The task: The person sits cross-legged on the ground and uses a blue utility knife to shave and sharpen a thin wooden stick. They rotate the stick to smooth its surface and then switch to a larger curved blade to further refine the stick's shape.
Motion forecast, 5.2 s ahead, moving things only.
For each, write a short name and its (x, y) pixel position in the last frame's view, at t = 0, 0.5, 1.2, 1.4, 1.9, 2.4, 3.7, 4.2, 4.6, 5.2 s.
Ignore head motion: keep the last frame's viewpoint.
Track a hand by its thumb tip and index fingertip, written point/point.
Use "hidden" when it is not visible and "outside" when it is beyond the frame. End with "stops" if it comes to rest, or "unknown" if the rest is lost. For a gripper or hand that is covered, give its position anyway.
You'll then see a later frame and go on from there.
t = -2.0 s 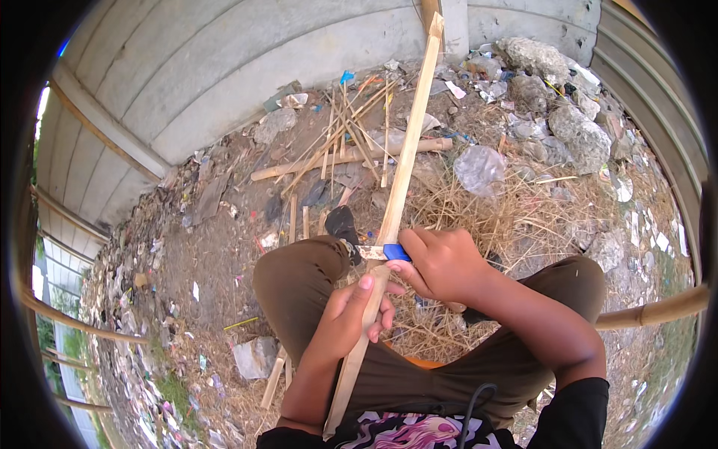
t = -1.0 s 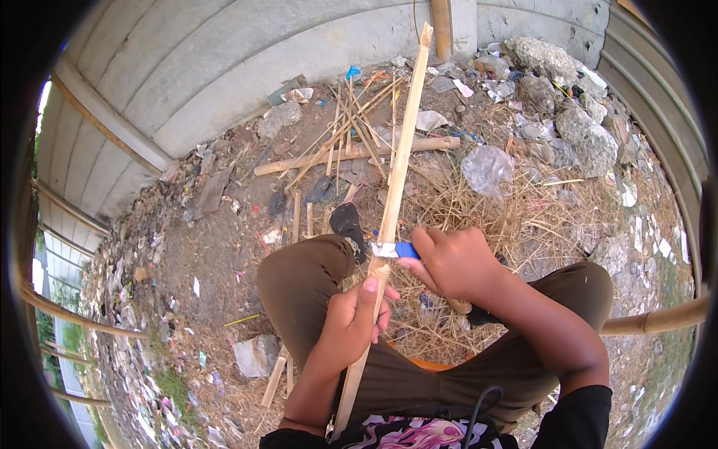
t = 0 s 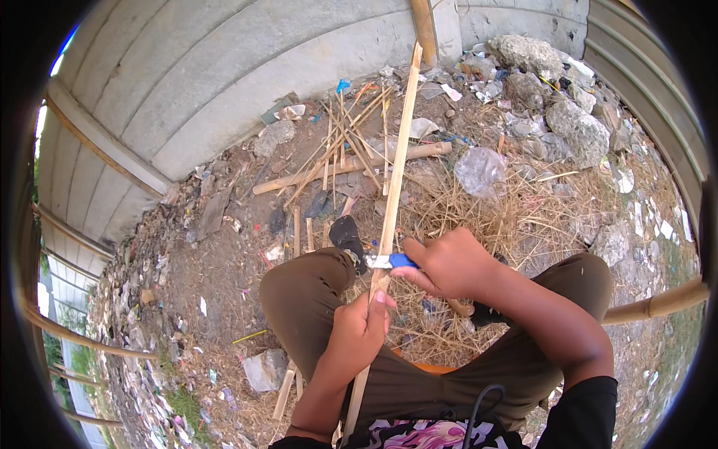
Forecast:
long flat bamboo stick: (380, 280) (383, 276) (388, 280) (388, 279) (388, 280) (381, 283) (391, 302) (395, 291) (393, 251) (408, 280)
blue utility knife: (403, 262) (404, 252) (437, 198) (427, 212) (423, 217) (402, 257) (419, 245) (444, 193) (432, 207) (446, 192)
left hand: (382, 294)/(391, 307) (385, 294)/(392, 308) (387, 299)/(393, 310) (387, 299)/(392, 311) (387, 300)/(391, 312) (383, 302)/(381, 309) (392, 327)/(382, 332) (396, 313)/(389, 322) (404, 272)/(399, 289) (415, 291)/(403, 307)
right hand: (400, 275)/(418, 251) (401, 264)/(426, 253) (431, 206)/(454, 204) (423, 223)/(451, 216) (419, 230)/(448, 220) (400, 268)/(428, 254) (429, 250)/(437, 246) (444, 203)/(448, 208) (438, 197)/(453, 204) (450, 185)/(464, 205)

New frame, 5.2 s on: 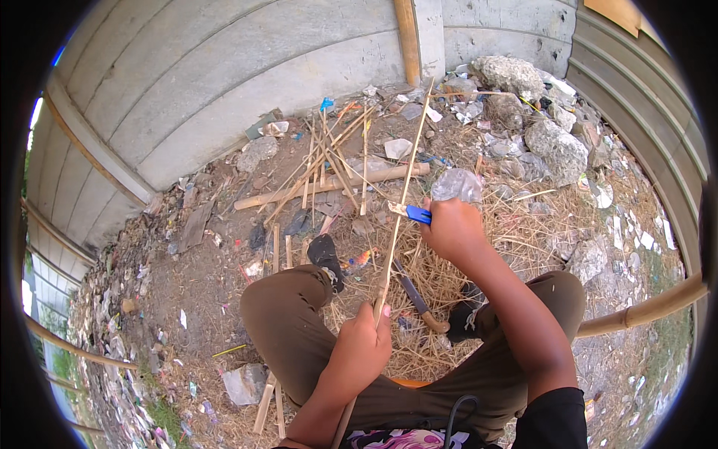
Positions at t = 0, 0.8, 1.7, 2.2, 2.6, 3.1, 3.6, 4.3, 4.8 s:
long flat bamboo stick: (381, 299) (383, 299) (388, 355) (372, 281) (368, 293) (398, 317) (373, 331) (336, 234) (343, 249)
blue utility knife: (421, 214) (418, 231) (487, 171) (403, 237) (402, 244) (453, 185) (434, 202) (356, 208) (385, 239)
left hand: (388, 309)/(377, 324) (388, 325)/(375, 332) (383, 380)/(379, 376) (376, 296)/(365, 308) (369, 311)/(357, 316) (392, 341)/(382, 345) (379, 347)/(373, 348) (350, 247)/(359, 241) (356, 260)/(362, 275)
right hand: (424, 207)/(437, 226) (425, 223)/(436, 228) (484, 174)/(488, 184) (404, 233)/(421, 244) (412, 252)/(419, 251) (459, 197)/(468, 201) (439, 213)/(447, 222) (361, 211)/(376, 215) (380, 234)/(397, 242)

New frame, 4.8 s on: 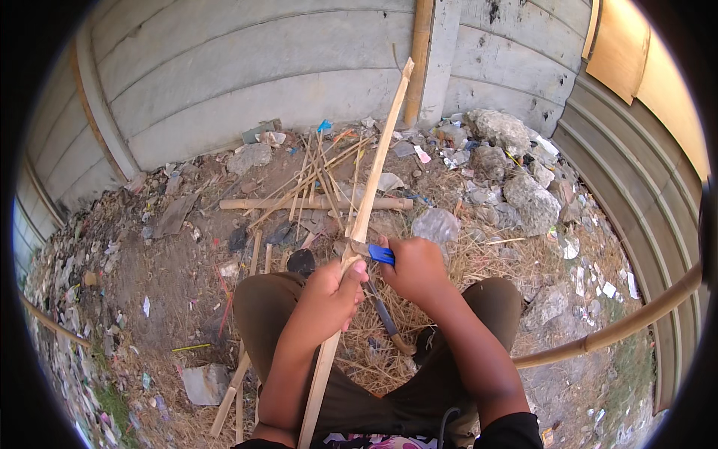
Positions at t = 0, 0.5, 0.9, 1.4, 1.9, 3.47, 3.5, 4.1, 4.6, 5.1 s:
long flat bamboo stick: (351, 256) (367, 272) (370, 282) (377, 286) (375, 295) (362, 349) (361, 351) (345, 382) (341, 339) (339, 310)
blue utility knife: (383, 255) (396, 251) (393, 265) (398, 262) (408, 245) (420, 247) (419, 248) (430, 237) (389, 259) (361, 293)
left hand: (363, 266)/(363, 282) (371, 289)/(358, 292) (374, 294)/(362, 284) (378, 300)/(362, 293) (375, 308)/(361, 311) (361, 361)/(349, 363) (362, 364)/(349, 365) (342, 397)/(334, 396) (342, 351)/(330, 358) (345, 321)/(342, 333)
right hand: (380, 250)/(392, 259) (402, 249)/(411, 257) (393, 256)/(404, 268) (399, 261)/(407, 267) (411, 241)/(418, 252) (423, 255)/(428, 257) (424, 254)/(429, 255) (426, 247)/(431, 257) (390, 260)/(400, 268) (366, 287)/(380, 298)

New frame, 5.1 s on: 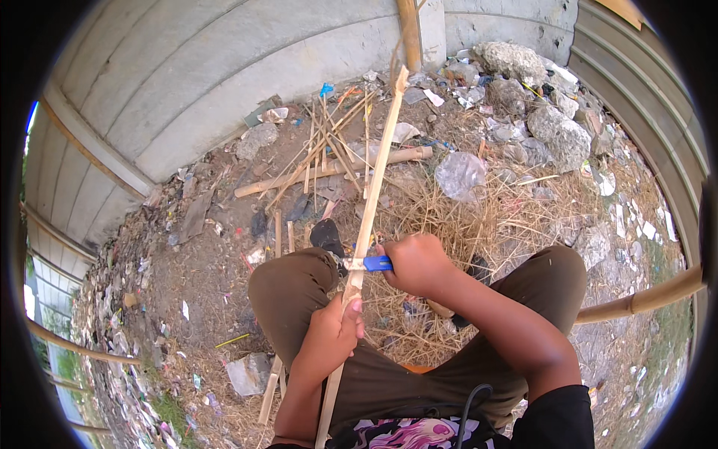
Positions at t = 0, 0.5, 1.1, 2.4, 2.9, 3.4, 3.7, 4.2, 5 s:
long flat bamboo stick: (353, 288) (357, 291) (361, 290) (329, 339) (315, 221) (324, 215) (319, 221) (281, 185) (301, 236)
blue utility knife: (379, 264) (379, 266) (389, 236) (431, 207) (419, 312) stops
machete with curved wooden handle: (439, 308) (439, 308) (439, 308) (439, 308) (411, 271) (422, 280) (418, 278) (437, 260) (376, 289)
left hand: (359, 301)/(360, 312) (361, 306)/(358, 317) (365, 307)/(356, 315) (328, 356)/(332, 371) (313, 240)/(278, 236) (332, 235)/(304, 210) (286, 224)/(290, 218) (208, 174)/(218, 157) (248, 223)/(227, 183)
right hand: (383, 256)/(401, 265) (392, 257)/(395, 260) (405, 239)/(407, 241) (413, 223)/(433, 229) (418, 302)/(432, 292) (427, 314)/(441, 307) (426, 305)/(438, 304) (445, 268)/(452, 266) (384, 315)/(395, 320)

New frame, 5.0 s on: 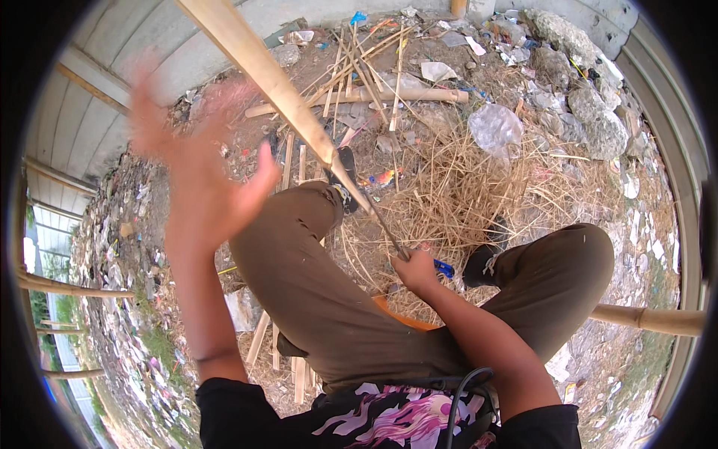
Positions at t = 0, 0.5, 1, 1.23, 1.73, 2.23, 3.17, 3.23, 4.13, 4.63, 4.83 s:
long flat bamboo stick: (328, 154) (298, 175) (351, 74) (348, 76) (354, 78) (329, 111) (322, 135) (322, 135) (328, 135) (344, 131) (352, 128)
machete with curved wooden handle: (387, 230) (388, 219) (414, 187) (413, 184) (446, 121) (399, 164) (405, 252) (408, 254) (440, 201) (430, 194) (420, 245)
left hand: (254, 135)/(230, 66) (150, 73)/(210, 98) outside/(330, 1) outside outside/(335, 5) (250, 29)/(285, 54) (216, 12)/(266, 47) (218, 15)/(265, 49) (231, 13)/(273, 42) (241, 7)/(284, 38) (255, 5)/(296, 36)
right hand: (393, 260)/(404, 267) (397, 246)/(408, 253) (412, 218)/(416, 224) (411, 212)/(415, 223) (416, 167)/(418, 177) (398, 188)/(407, 199) (403, 276)/(408, 277) (398, 279)/(403, 282) (407, 238)/(405, 250) (410, 224)/(410, 239) (407, 246)/(407, 257)

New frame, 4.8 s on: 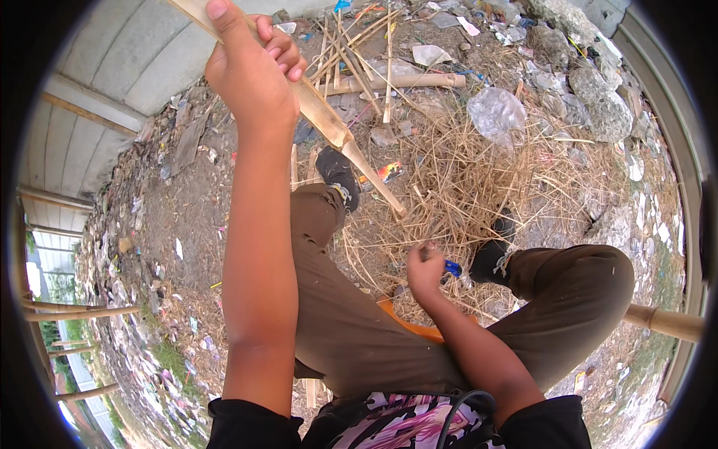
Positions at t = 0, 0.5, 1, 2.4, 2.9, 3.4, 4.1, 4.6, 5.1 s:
long flat bamboo stick: (343, 139) (333, 142) (321, 143) (336, 138) (337, 134) (340, 133) (326, 132) (312, 145) (354, 51)
machete with curved wooden handle: (426, 246) (420, 251) (405, 245) (420, 220) (417, 249) (453, 179) (412, 187) (406, 166) (444, 135)
left hand: (211, 5)/(268, 33) (208, 11)/(264, 39) (204, 20)/(256, 46) outside/(289, 32) outside/(295, 26) outside/(295, 29) (173, 20)/(227, 41) (129, 53)/(173, 61) (309, 69)/(293, 43)
right hand: (412, 248)/(412, 260) (406, 253)/(408, 262) (404, 262)/(408, 271) (410, 248)/(423, 253) (416, 278)/(420, 285) (415, 239)/(421, 252) (398, 224)/(412, 234) (398, 207)/(405, 192) (406, 184)/(404, 190)

